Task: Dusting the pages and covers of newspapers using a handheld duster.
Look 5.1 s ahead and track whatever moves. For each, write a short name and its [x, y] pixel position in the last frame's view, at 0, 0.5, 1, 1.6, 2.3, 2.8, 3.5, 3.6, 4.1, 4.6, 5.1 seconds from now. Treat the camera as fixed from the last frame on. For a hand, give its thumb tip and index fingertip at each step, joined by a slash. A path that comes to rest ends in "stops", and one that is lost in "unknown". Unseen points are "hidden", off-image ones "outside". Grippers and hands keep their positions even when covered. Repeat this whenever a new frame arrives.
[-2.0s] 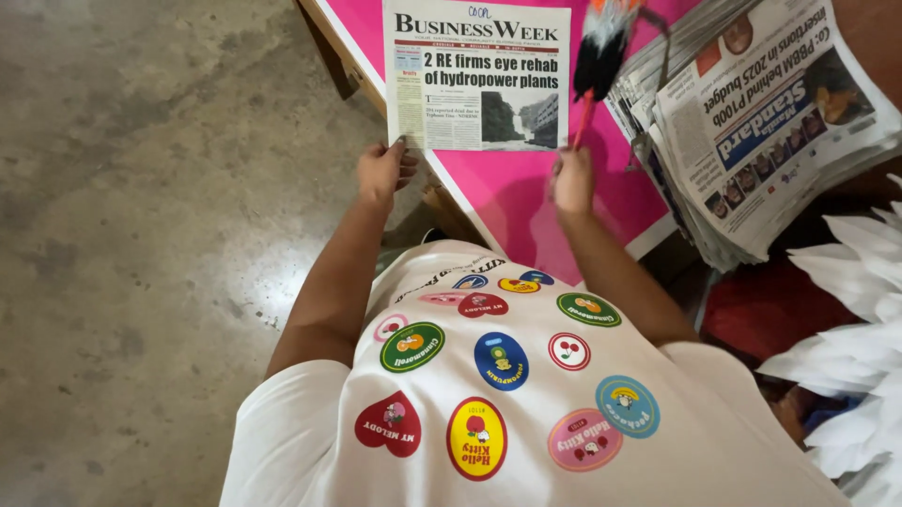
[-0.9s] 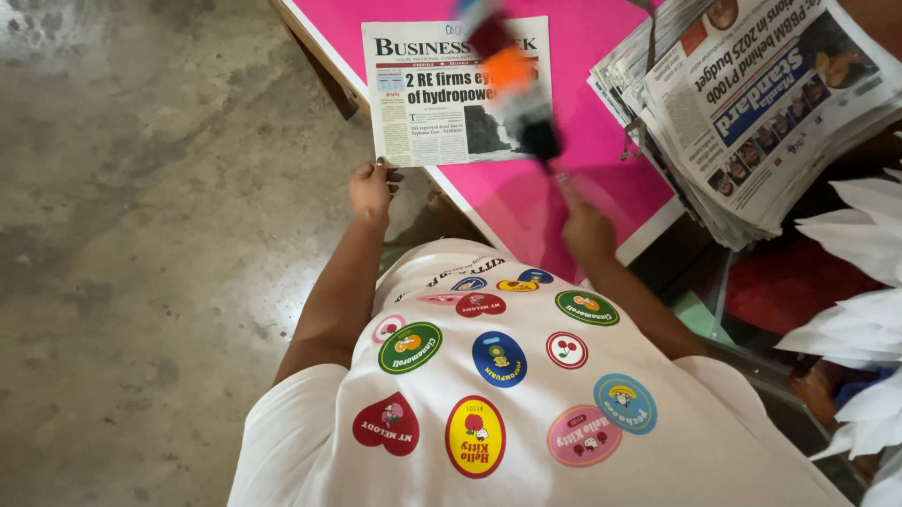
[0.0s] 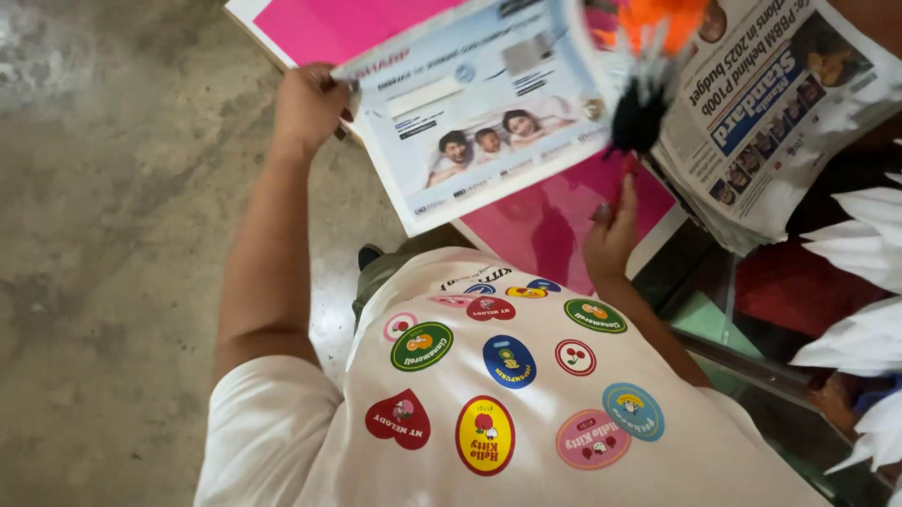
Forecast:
BusinessWeek newspaper with hydropower headline: [476, 106] [465, 109] [464, 108] [492, 58] [427, 90] [419, 103] [471, 86] [477, 83] [470, 73] [476, 64] [387, 49]
multicolored feather duster with red handle: [651, 63] [448, 130] [447, 139] [589, 2] [582, 0] stops
left hand: [348, 88]/[350, 76] [366, 133]/[358, 137] [365, 134]/[358, 133] [362, 101]/[368, 110] [357, 147]/[348, 150] [364, 149]/[362, 152] [327, 120]/[331, 116] [336, 120]/[338, 115] [312, 111]/[311, 105] [441, 102]/[365, 36] [360, 106]/[348, 64]
right hand: [604, 207]/[625, 176] [549, 230]/[536, 212] [560, 232]/[541, 211] [622, 140]/[611, 119] [513, 168]/[515, 129] [514, 159]/[524, 133] [604, 110]/[629, 87] [618, 111]/[645, 79] [622, 93]/[640, 68] [536, 107]/[528, 92] [426, 96]/[402, 54]

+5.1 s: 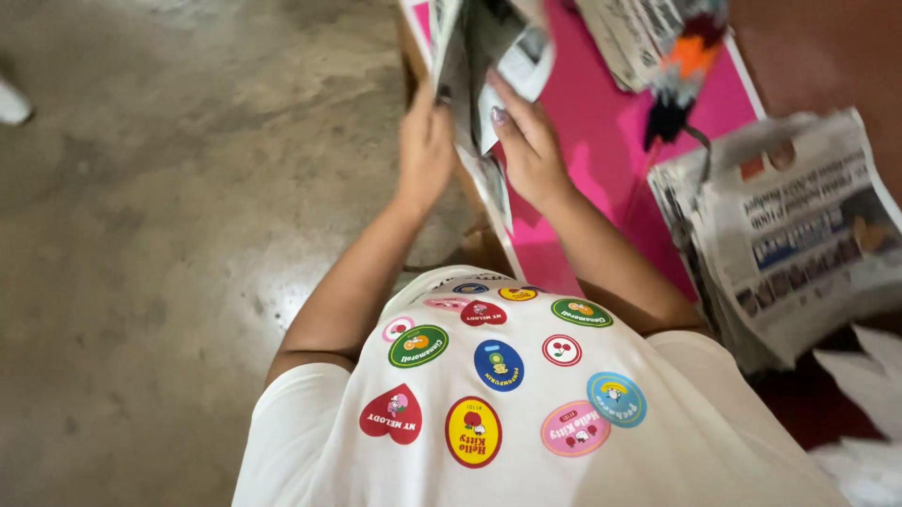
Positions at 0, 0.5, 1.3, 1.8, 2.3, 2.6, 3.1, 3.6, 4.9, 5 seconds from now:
BusinessWeek newspaper with hydropower headline: [482, 70] [336, 59] [291, 27] outside outside outside [426, 48] [449, 90] [447, 86] [452, 94]
multicolored feather duster with red handle: [681, 82] [681, 82] [681, 82] [681, 82] [681, 82] [681, 82] hidden hidden [669, 137] [620, 154]
left hand: [441, 109]/[445, 71] [181, 127]/[178, 108] [139, 116]/[154, 116] [113, 94]/[123, 87] [119, 90]/[125, 81] [143, 67]/[147, 54] outside/[216, 7] [264, 4]/outside [457, 227]/[471, 179] [464, 223]/[479, 175]
right hand: [501, 120]/[493, 78] [459, 74]/outside [462, 34]/outside outside outside outside [606, 98]/[620, 51] [628, 116]/[638, 81] [612, 230]/[628, 221] [580, 256]/[597, 240]

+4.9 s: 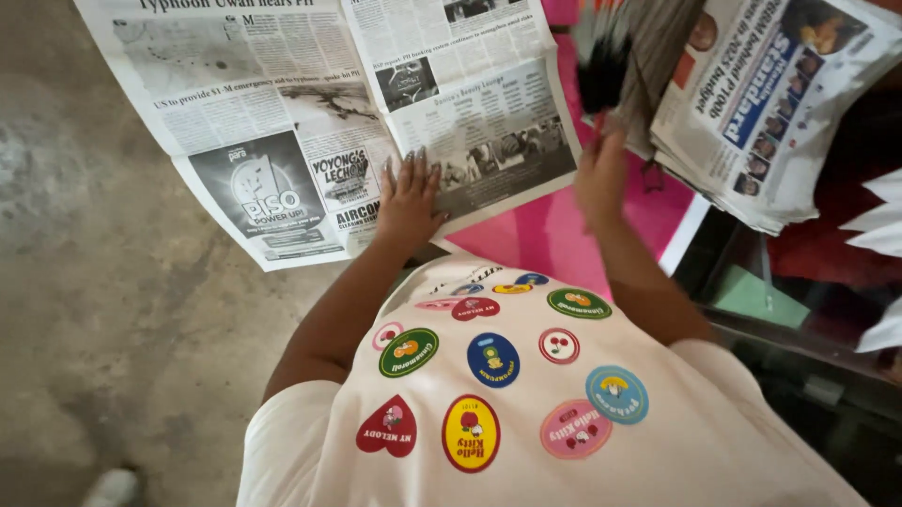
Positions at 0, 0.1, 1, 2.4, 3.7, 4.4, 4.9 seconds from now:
BusinessWeek newspaper with hydropower headline: [369, 99] [377, 103] [375, 83] [410, 83] [390, 72] [502, 79] [500, 83]
multicolored feather duster with red handle: [603, 45] [566, 83] [440, 157] [556, 29] [391, 179] [430, 155] [432, 162]
left hand: [448, 219]/[436, 170] [452, 212]/[441, 161] [442, 211]/[425, 182] [470, 244]/[461, 198] [370, 270]/[363, 257] [392, 246]/[390, 236] [382, 249]/[377, 235]
right hand: [588, 148]/[598, 133] [572, 187]/[579, 164] [536, 223]/[522, 201] [577, 120]/[573, 93] [556, 53]/[580, 31] outside outside

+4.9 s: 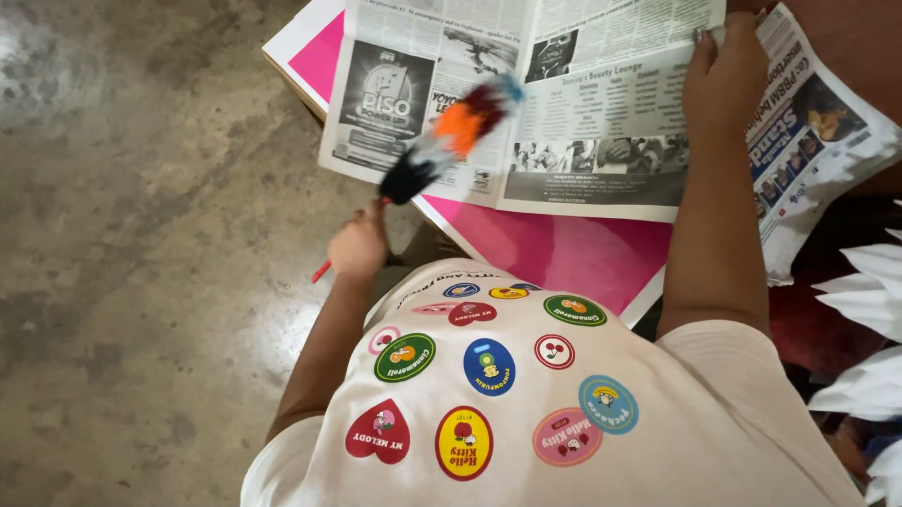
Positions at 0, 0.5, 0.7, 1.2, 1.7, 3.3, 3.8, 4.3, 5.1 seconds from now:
BusinessWeek newspaper with hydropower headline: [521, 82] [515, 82] [511, 85] [506, 83] [493, 94] hidden hidden hidden [486, 109]
multicolored feather duster with red handle: [440, 144] [389, 70] [463, 79] [397, 46] [341, 27] [207, 95] [206, 94] [241, 82] [411, 56]
left hand: [373, 221]/[371, 207] [332, 180]/[328, 161] [386, 147]/[383, 140] [329, 137]/[325, 129] [328, 149]/[325, 140] [258, 216]/[266, 210] [256, 215]/[264, 210] [274, 203]/[282, 199] [387, 163]/[395, 164]
right hand: [711, 30]/[722, 26] [714, 40]/[725, 31] [704, 50]/[715, 42] [707, 75]/[717, 67] [683, 92]/[696, 74] unknown

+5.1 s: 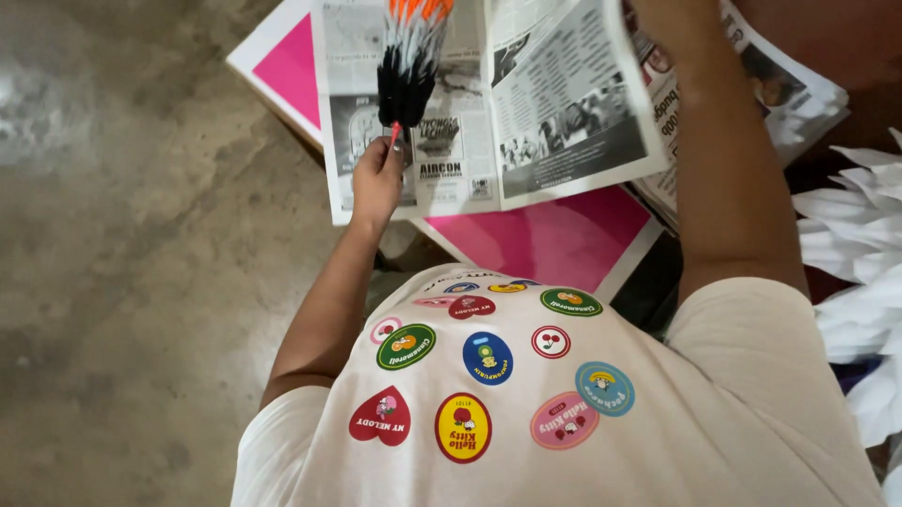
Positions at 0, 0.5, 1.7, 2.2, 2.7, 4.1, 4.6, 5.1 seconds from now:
BusinessWeek newspaper with hydropower headline: [486, 92] [498, 104] [498, 90] [485, 76] [476, 76] [478, 91] [473, 110] [467, 113]
multicolored feather duster with red handle: [413, 42] [472, 5] [292, 33] [446, 147] [335, 136] [289, 135] [416, 107] [338, 58]
left hand: [395, 150]/[403, 151] [479, 102]/[469, 94] [323, 116]/[322, 109] [399, 233]/[393, 226] [332, 237]/[327, 220] [298, 233]/[294, 212] [360, 187]/[363, 162] [305, 174]/[302, 141]
right hand: [622, 8]/outside [556, 45]/[592, 1] [676, 72]/[678, 21] [636, 83]/[620, 40] [632, 92]/[616, 43] [649, 107]/[626, 54] [639, 117]/[616, 69] [636, 128]/[611, 78]

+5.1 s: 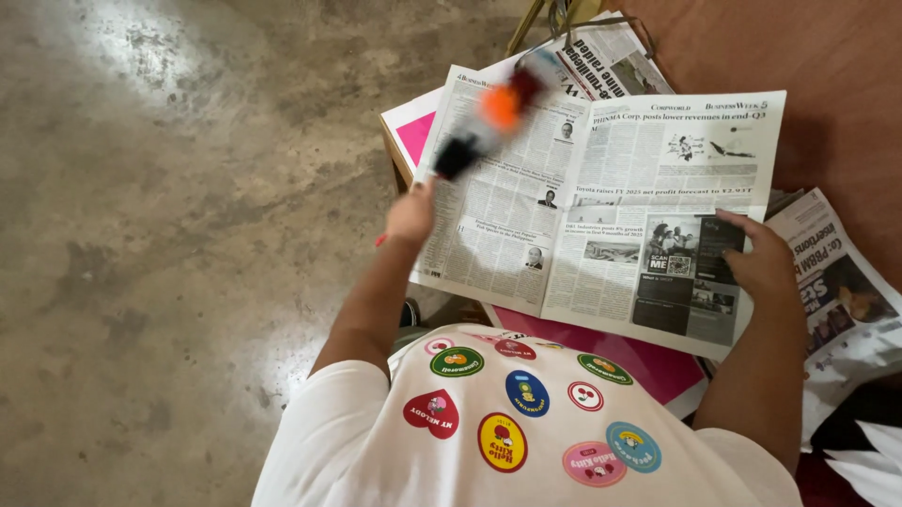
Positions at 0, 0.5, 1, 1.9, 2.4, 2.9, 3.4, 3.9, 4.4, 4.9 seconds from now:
BusinessWeek newspaper with hydropower headline: [578, 200] [573, 202] [569, 201] [521, 165] [517, 162] [517, 162] [493, 163] [474, 169] stops
multicolored feather duster with red handle: [486, 123] [401, 117] [397, 141] [327, 99] [469, 103] [525, 172] [517, 238] [493, 248] [512, 222] [585, 173]
left hand: [419, 202]/[427, 175] [380, 196]/[378, 188] [409, 224]/[400, 219] [354, 196]/[346, 192] [477, 209]/[476, 192] [387, 186]/[337, 159] [342, 201]/[342, 200] [328, 229]/[327, 228] [321, 230]/[323, 231] [318, 237]/[320, 237]
right hand: [733, 264]/[720, 214] [730, 264]/[721, 216] [725, 253]/[715, 214] [632, 209]/[639, 186] [484, 256]/[482, 231] [556, 287]/[555, 270] [581, 321]/[577, 298] [583, 331]/[580, 302] [585, 322]/[578, 296] [601, 291]/[600, 262]

